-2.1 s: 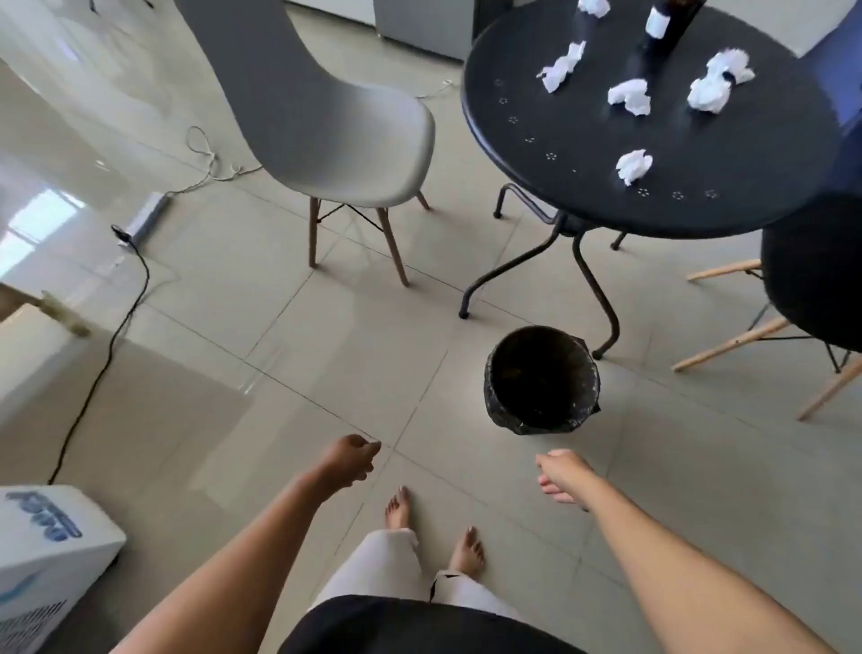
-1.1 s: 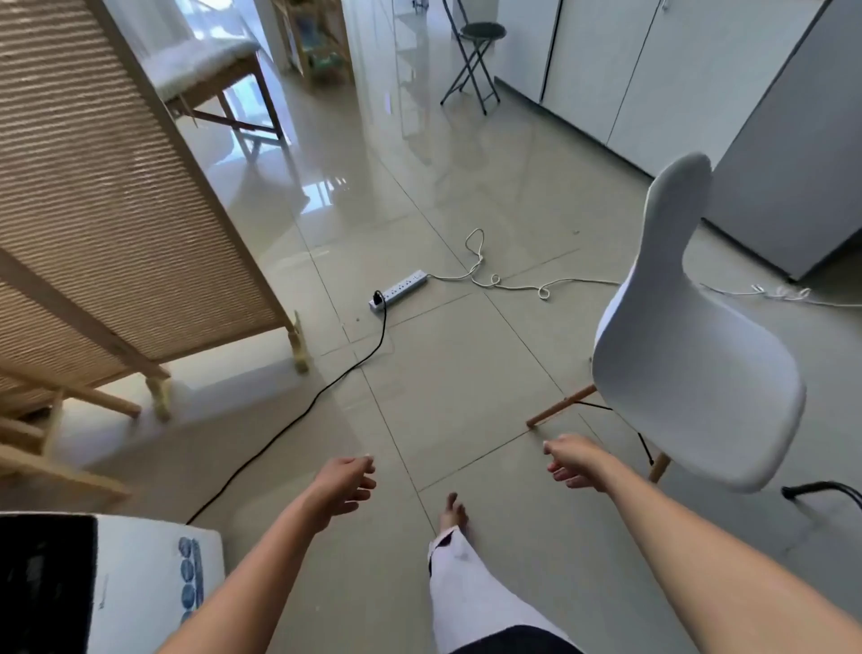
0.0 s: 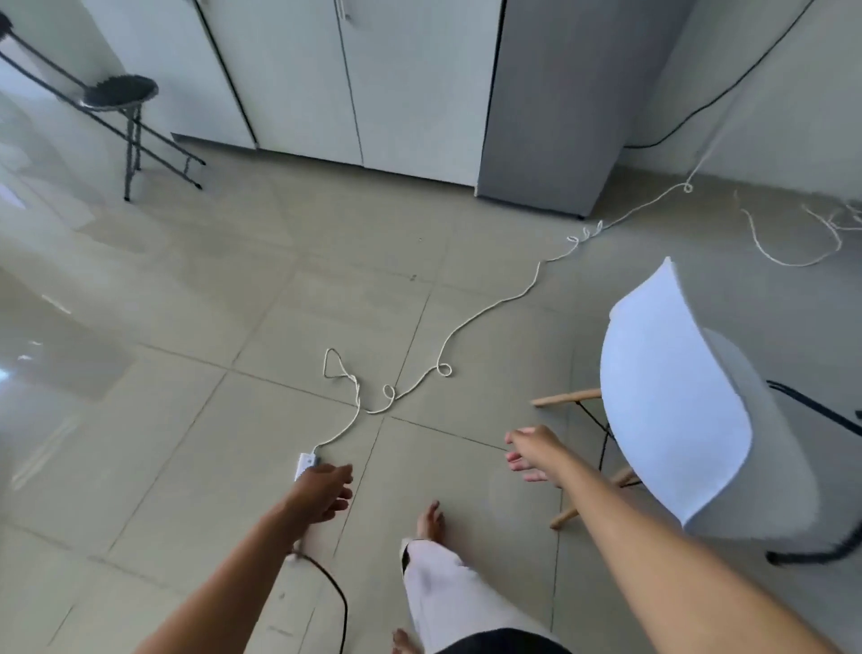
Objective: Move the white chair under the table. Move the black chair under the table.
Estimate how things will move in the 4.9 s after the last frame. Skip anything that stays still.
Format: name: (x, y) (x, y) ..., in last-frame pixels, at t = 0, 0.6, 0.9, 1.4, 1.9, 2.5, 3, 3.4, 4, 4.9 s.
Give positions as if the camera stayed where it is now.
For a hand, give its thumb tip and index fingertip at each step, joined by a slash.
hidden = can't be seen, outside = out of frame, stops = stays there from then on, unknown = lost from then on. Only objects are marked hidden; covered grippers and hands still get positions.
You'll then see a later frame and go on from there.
white chair: (687, 411) (687, 411) (687, 411) (680, 409) (696, 415) (780, 415) (812, 416) (821, 411) (770, 420) (770, 420)
left hand: (354, 463)/(354, 478) (505, 299)/(489, 301) (617, 264)/(626, 247) (678, 317)/(728, 317) (711, 310)/(723, 310) (830, 287)/(844, 292) outside outside (752, 421)/(796, 440) outside
right hand: (511, 435)/(505, 438) (609, 387)/(597, 386) (691, 394)/(726, 425) (699, 364)/(763, 358) (745, 366)/(760, 389) (854, 337)/outside outside outside (740, 529)/(798, 563) outside

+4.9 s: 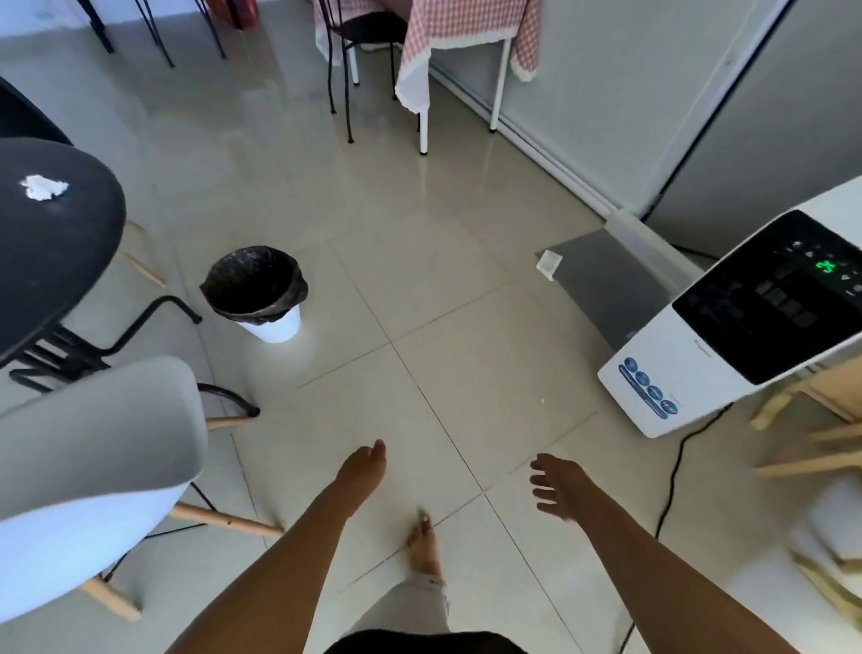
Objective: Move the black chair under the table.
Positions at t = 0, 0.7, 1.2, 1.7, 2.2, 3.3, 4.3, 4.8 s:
left hand: (376, 440)/(373, 462) (369, 219)/(370, 233) (338, 142)/(336, 141) (278, 80)/(280, 83) (195, 51)/(199, 49) (60, 40)/(65, 32) outside outside
right hand: (532, 462)/(528, 473) (483, 215)/(481, 218) (422, 126)/(422, 120) (344, 66)/(345, 65) (245, 27)/(248, 29) (50, 18)/(54, 21) outside outside

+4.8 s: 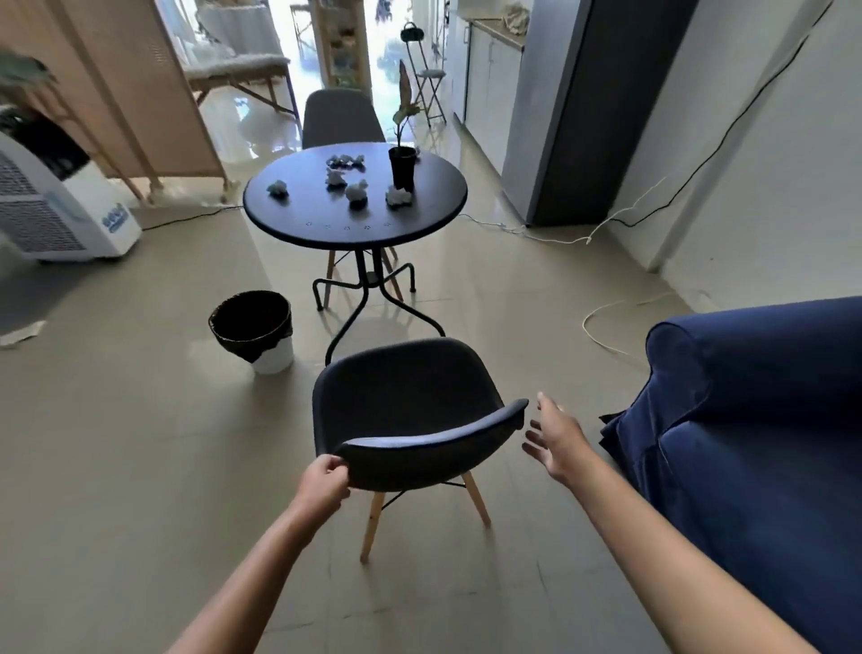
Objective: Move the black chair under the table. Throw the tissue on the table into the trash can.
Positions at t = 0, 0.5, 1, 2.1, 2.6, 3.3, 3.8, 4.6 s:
black chair: (411, 418) (411, 421) (415, 406) (381, 294) (381, 282) (373, 288) stops
left hand: (346, 469)/(352, 468) (450, 450)/(432, 400) (457, 427)/(440, 382) (387, 271)/(379, 245) (389, 263)/(382, 237) (229, 388)/(226, 414) (43, 584)/(66, 611) outside/(3, 377)
right hand: (538, 397)/(528, 404) (488, 450)/(479, 391) (479, 418)/(486, 366) (406, 266)/(408, 242) (407, 255)/(409, 232) (315, 347)/(320, 343) (214, 440)/(226, 452) (116, 309)/(116, 329)

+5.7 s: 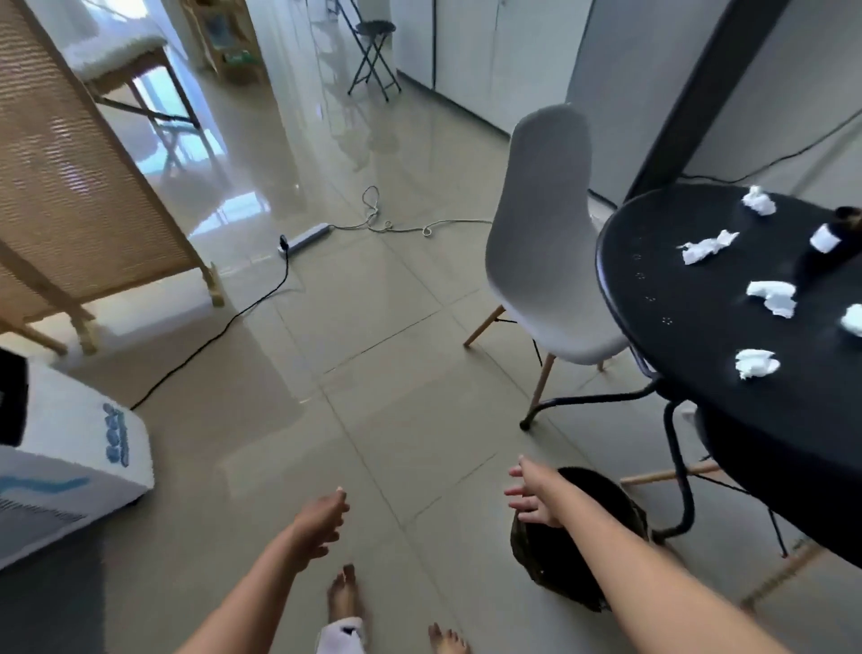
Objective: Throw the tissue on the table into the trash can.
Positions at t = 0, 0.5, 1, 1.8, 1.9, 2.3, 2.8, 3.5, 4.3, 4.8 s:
crumpled white tissue: (756, 363) (756, 363) (752, 361) (738, 386) (732, 387) (722, 454) (639, 548) hidden hidden hidden
long crumpled white tissue: (707, 247) (707, 247) (707, 247) (702, 249) (691, 262) (720, 333) (647, 449) (636, 470) hidden hidden
left hand: (345, 482)/(353, 504) (475, 357)/(470, 373) (656, 266)/(633, 278) (697, 255)/(702, 259) (693, 253)/(693, 258) (721, 320)/(726, 334) (655, 440)/(660, 456) (650, 474)/(675, 483) (779, 309)/(796, 307) (781, 292)/(818, 274)
right hand: (523, 459)/(508, 476) (631, 402)/(603, 399) (788, 327)/(768, 331) (738, 360)/(746, 351) (739, 362)/(742, 357) (736, 424)/(735, 425) (648, 528)/(672, 529) (648, 535)/(673, 550) (842, 400)/outside (845, 321)/outside

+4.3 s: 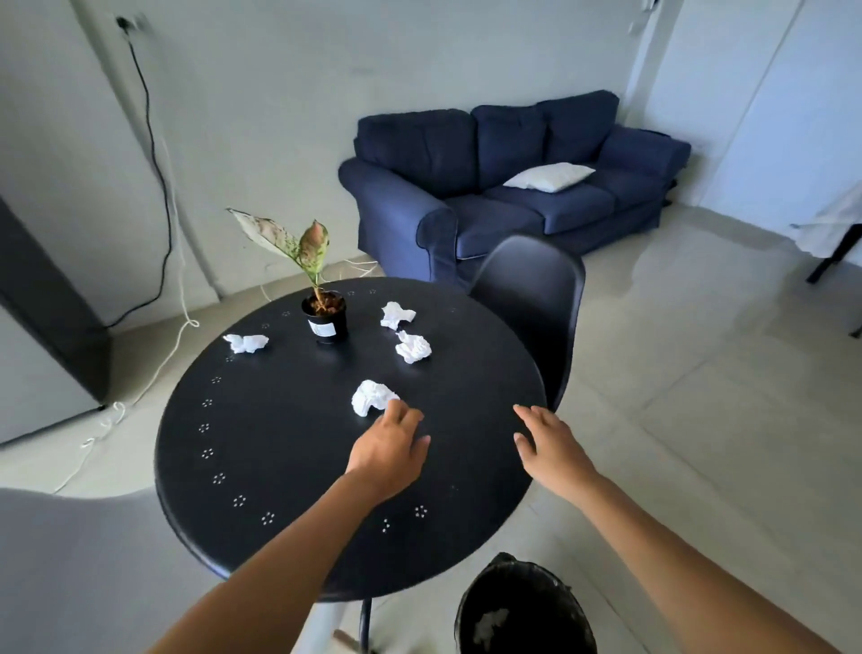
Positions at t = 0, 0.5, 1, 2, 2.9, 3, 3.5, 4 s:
crumpled white tissue: (373, 396) (373, 396) (376, 399) (551, 594) hidden hidden hidden hidden
crumpled white tissue: (412, 348) (412, 348) (419, 353) (614, 616) hidden hidden hidden hidden
left hand: (427, 435)/(421, 414) (381, 399)/(371, 363) (366, 403)/(377, 405) (544, 582)/(550, 578) (558, 587)/(549, 567) (572, 576)/(563, 556) (483, 416)/(478, 403) (287, 346)/(279, 342)
right hand: (518, 433)/(517, 402) (413, 366)/(404, 329) (421, 362)/(410, 355) (612, 628)/(608, 586) (603, 599)/(601, 586) (615, 580)/(614, 564) (543, 409)/(544, 393) (399, 328)/(401, 310)

